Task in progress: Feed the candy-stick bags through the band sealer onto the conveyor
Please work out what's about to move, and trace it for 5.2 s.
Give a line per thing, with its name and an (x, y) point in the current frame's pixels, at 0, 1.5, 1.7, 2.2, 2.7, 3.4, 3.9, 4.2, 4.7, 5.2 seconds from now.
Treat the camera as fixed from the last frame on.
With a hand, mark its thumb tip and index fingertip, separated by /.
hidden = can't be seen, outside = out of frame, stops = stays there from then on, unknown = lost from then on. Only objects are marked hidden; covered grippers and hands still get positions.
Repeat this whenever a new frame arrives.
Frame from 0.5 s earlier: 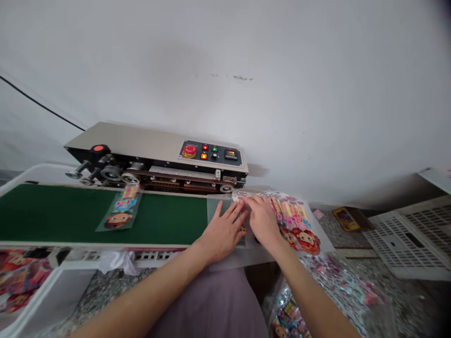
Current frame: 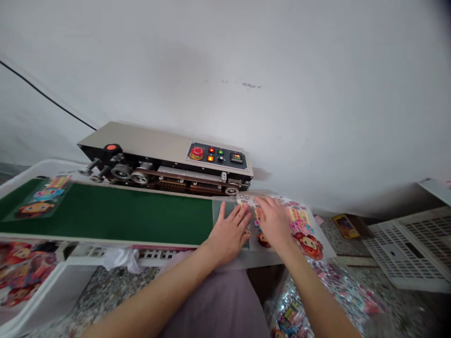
candy-stick bag with blue cartoon girl: (243, 220) (83, 197) (83, 197) hidden hidden hidden hidden hidden hidden hidden
candy-stick bag with blue cartoon girl: (261, 226) (191, 211) (191, 211) (191, 211) hidden hidden hidden hidden hidden hidden
candy-stick bag with red-haired girl: hidden (254, 224) (252, 219) (251, 219) (250, 218) (211, 213) (138, 208) (138, 208) hidden hidden
candy-stick bag with red-haired girl: hidden hidden hidden hidden hidden (247, 223) (249, 223) (246, 220) (198, 214) (198, 214)
left hand: (252, 233)/(252, 214) (251, 233)/(249, 215) (262, 244)/(261, 223) (260, 241)/(260, 222) (258, 238)/(260, 220) (233, 225)/(237, 212) (253, 233)/(254, 216) (250, 232)/(250, 215) (242, 227)/(243, 214) (259, 241)/(260, 221)
right hand: (263, 210)/(252, 201) (260, 205)/(249, 200) (254, 201)/(242, 197) (255, 202)/(242, 200) (257, 203)/(244, 199) (253, 215)/(247, 204) (253, 200)/(244, 196) (283, 223)/(282, 212) (257, 223)/(256, 207) (266, 216)/(260, 205)

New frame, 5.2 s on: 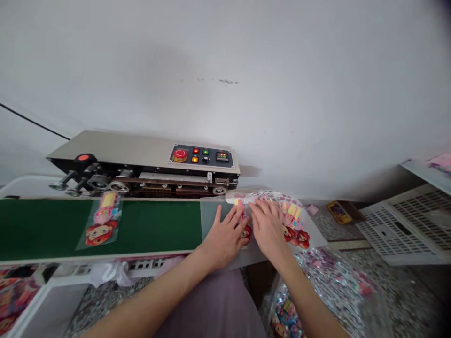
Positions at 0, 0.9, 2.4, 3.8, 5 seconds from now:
candy-stick bag with red-haired girl: (242, 221) (220, 217) hidden hidden hidden
candy-stick bag with red-haired girl: hidden (267, 216) (154, 221) hidden hidden
candy-stick bag with red-haired girl: hidden hidden (242, 218) (75, 219) hidden
candy-stick bag with red-haired girl: hidden hidden hidden (219, 218) (30, 208)
candy-stick bag with red-haired girl: hidden hidden hidden (262, 215) (230, 218)
left hand: (248, 239)/(249, 219) (226, 230)/(228, 214) (254, 233)/(251, 214) (224, 231)/(226, 213) (237, 229)/(238, 211)
right hand: (254, 213)/(248, 203) (277, 220)/(283, 207) (296, 222)/(300, 215) (251, 215)/(263, 203) (247, 222)/(247, 208)

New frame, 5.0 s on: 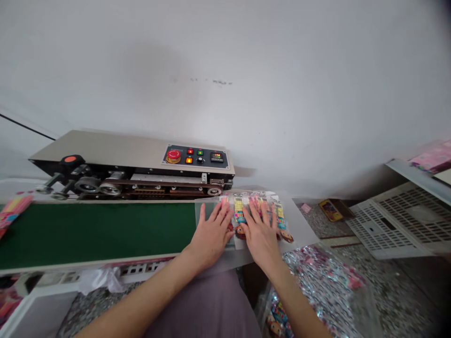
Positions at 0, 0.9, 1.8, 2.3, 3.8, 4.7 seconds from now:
candy-stick bag with red-haired girl: (225, 219) (92, 228) hidden hidden hidden hidden
candy-stick bag with blue cartoon girl: (240, 218) (211, 217) (55, 227) hidden hidden hidden
candy-stick bag with blue cartoon girl: hidden (253, 212) (250, 218) (245, 220) (221, 219) (86, 223)
candy-stick bag with blue cartoon girl: hidden hidden hidden hidden (240, 217) (188, 216)
left hand: (232, 229)/(234, 211) (218, 228)/(217, 212) (245, 229)/(246, 214) (243, 224)/(247, 205) (226, 225)/(229, 210) (225, 220)/(226, 207)
right hand: (243, 222)/(242, 209) (253, 218)/(262, 206) (255, 213)/(258, 202) (251, 213)/(249, 201) (241, 221)/(239, 207) (246, 220)/(250, 205)

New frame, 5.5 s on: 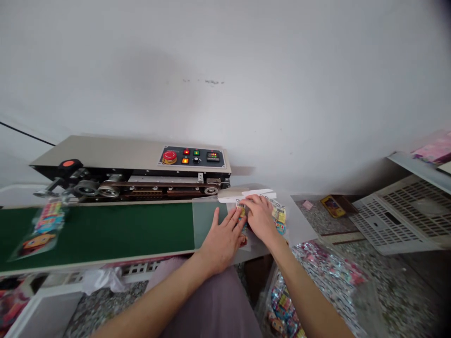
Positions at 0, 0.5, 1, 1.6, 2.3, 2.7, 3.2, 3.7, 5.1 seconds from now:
candy-stick bag with blue cartoon girl: (241, 223) (227, 218) (211, 216) (112, 225) (112, 225) hidden hidden hidden hidden
candy-stick bag with blue cartoon girl: hidden (251, 212) (247, 209) (248, 211) (245, 221) (238, 219) (222, 216) (171, 220) hidden
candy-stick bag with blue cartoon girl: hidden hidden hidden hidden (260, 225) (260, 221) (238, 217) (236, 218) (217, 219)
left hand: (243, 236)/(247, 218) (235, 226)/(234, 210) (212, 223)/(213, 208) (244, 226)/(248, 213) (248, 235)/(251, 217) (247, 233)/(246, 215) (230, 229)/(229, 211) (235, 226)/(235, 210) (225, 230)/(221, 206)
right hand: (250, 208)/(239, 203) (259, 225)/(259, 210) (257, 219)/(259, 206) (263, 215)/(261, 204) (251, 201)/(243, 204) (269, 210)/(264, 202) (240, 216)/(239, 202) (241, 201)/(231, 196) (235, 223)/(226, 208)

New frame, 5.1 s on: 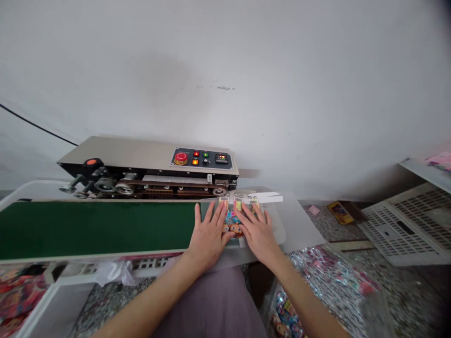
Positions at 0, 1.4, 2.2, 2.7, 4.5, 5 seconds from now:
candy-stick bag with blue cartoon girl: (225, 219) outside hidden hidden hidden hidden
candy-stick bag with blue cartoon girl: (237, 219) (185, 219) (185, 219) hidden hidden hidden
candy-stick bag with blue cartoon girl: (255, 215) (244, 217) (231, 213) (225, 216) hidden hidden
bunch of candy-stick bags: hidden hidden hidden hidden outside (310, 332)
left hand: (232, 230)/(229, 207) (247, 237)/(247, 219) (244, 237)/(239, 216) (238, 241)/(231, 217) outside/(215, 331) (300, 308)/(309, 286)
right hand: (242, 224)/(233, 209) (248, 204)/(241, 199) (256, 251)/(251, 238) (243, 281)/(237, 259) outside/(299, 336) outside/(340, 308)

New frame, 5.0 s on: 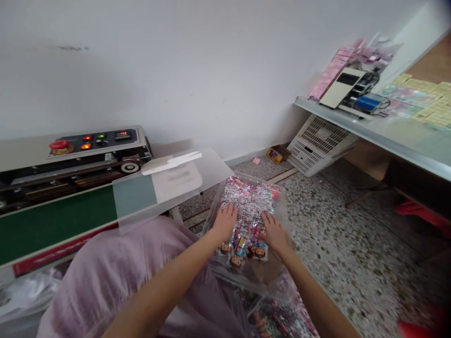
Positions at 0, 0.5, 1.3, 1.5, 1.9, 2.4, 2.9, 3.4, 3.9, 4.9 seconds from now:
bunch of candy-stick bags: (244, 239) (241, 247) (241, 252) (240, 252) (239, 255) (236, 257) (237, 256) (238, 256) (247, 248) (190, 175)
left hand: (232, 228)/(237, 212) (230, 228)/(236, 211) (237, 232)/(235, 219) (237, 236)/(232, 227) (224, 254)/(232, 238) (221, 256)/(231, 240) (222, 251)/(231, 241) (226, 249)/(232, 242) (231, 235)/(234, 228) (168, 163)/(173, 156)
right hand: (261, 234)/(262, 215) (257, 233)/(259, 221) (253, 245)/(250, 226) (250, 247)/(247, 231) (247, 255)/(242, 228) (243, 256)/(234, 243) (242, 254)/(232, 243) (244, 249)/(233, 243) (249, 231)/(238, 225) (184, 162)/(180, 160)

